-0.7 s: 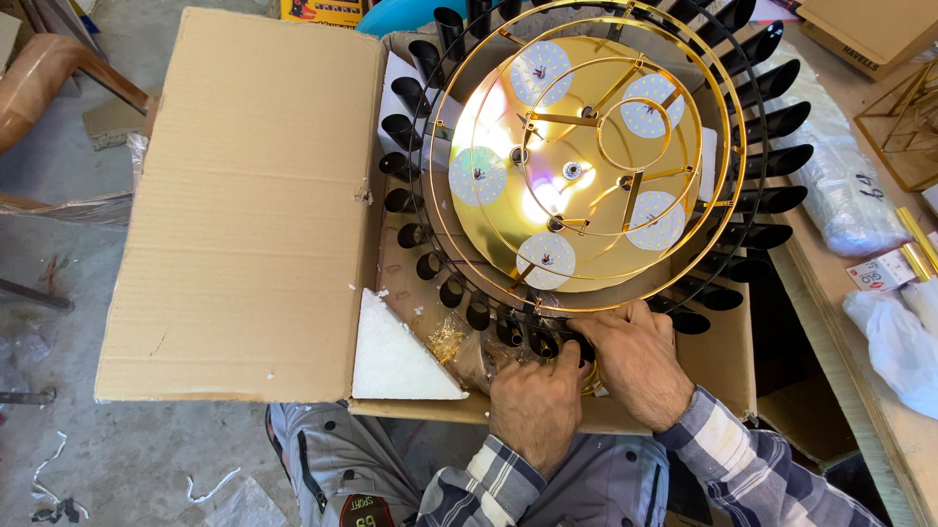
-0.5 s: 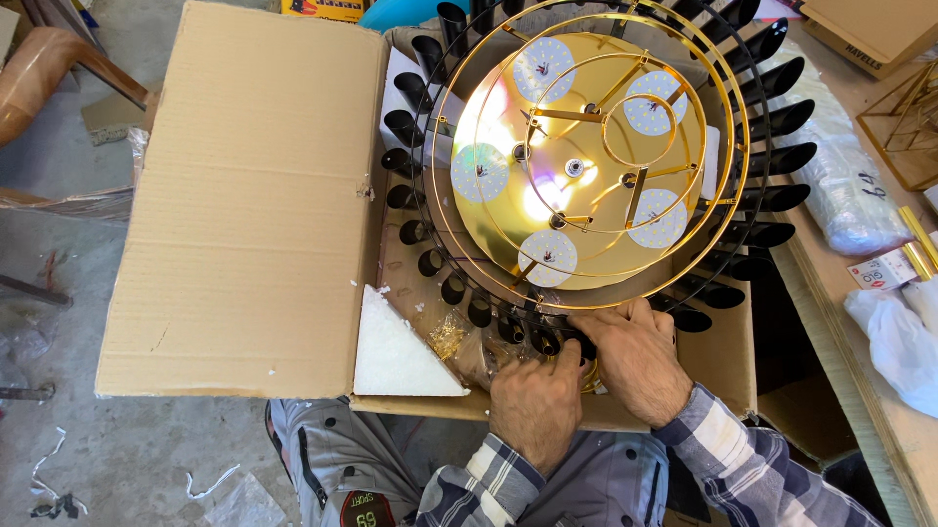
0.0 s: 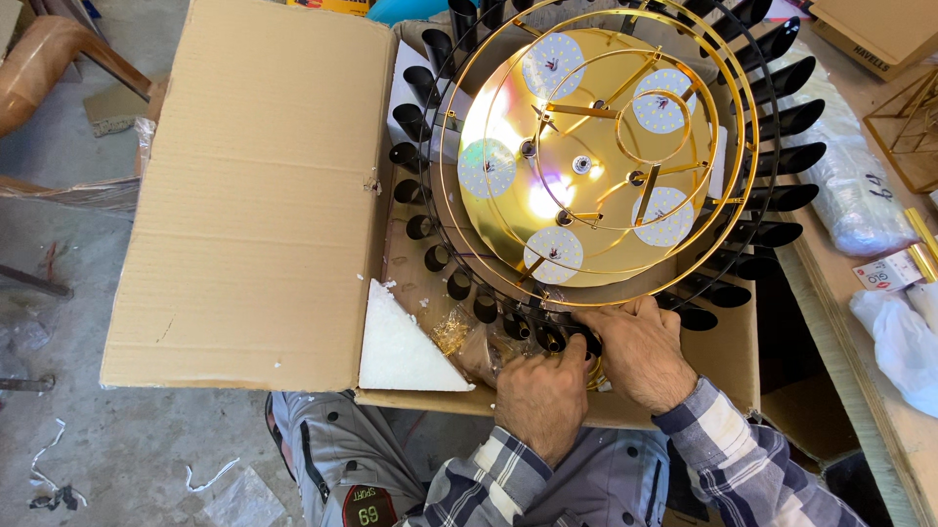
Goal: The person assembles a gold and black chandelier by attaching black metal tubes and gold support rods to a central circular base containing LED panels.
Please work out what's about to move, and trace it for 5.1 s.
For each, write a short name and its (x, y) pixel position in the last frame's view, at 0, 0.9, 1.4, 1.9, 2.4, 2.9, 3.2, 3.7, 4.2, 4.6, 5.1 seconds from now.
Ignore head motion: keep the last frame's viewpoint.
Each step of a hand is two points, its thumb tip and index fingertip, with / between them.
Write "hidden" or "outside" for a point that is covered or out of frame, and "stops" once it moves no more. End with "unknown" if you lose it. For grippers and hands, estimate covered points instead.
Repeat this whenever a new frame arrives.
black metal tube: (586, 343) (588, 343) (582, 339) (583, 338) (582, 337) (587, 334) (590, 334) (592, 338) (583, 332) (585, 332) (575, 327)
right hand: (606, 343)/(568, 315) (617, 345)/(567, 312) (608, 333)/(565, 306) (606, 332)/(567, 310) (607, 331)/(570, 308) (603, 333)/(569, 306) (614, 332)/(564, 299) (615, 331)/(586, 311) (607, 335)/(597, 298) (604, 321)/(601, 291) (602, 308)/(630, 285)

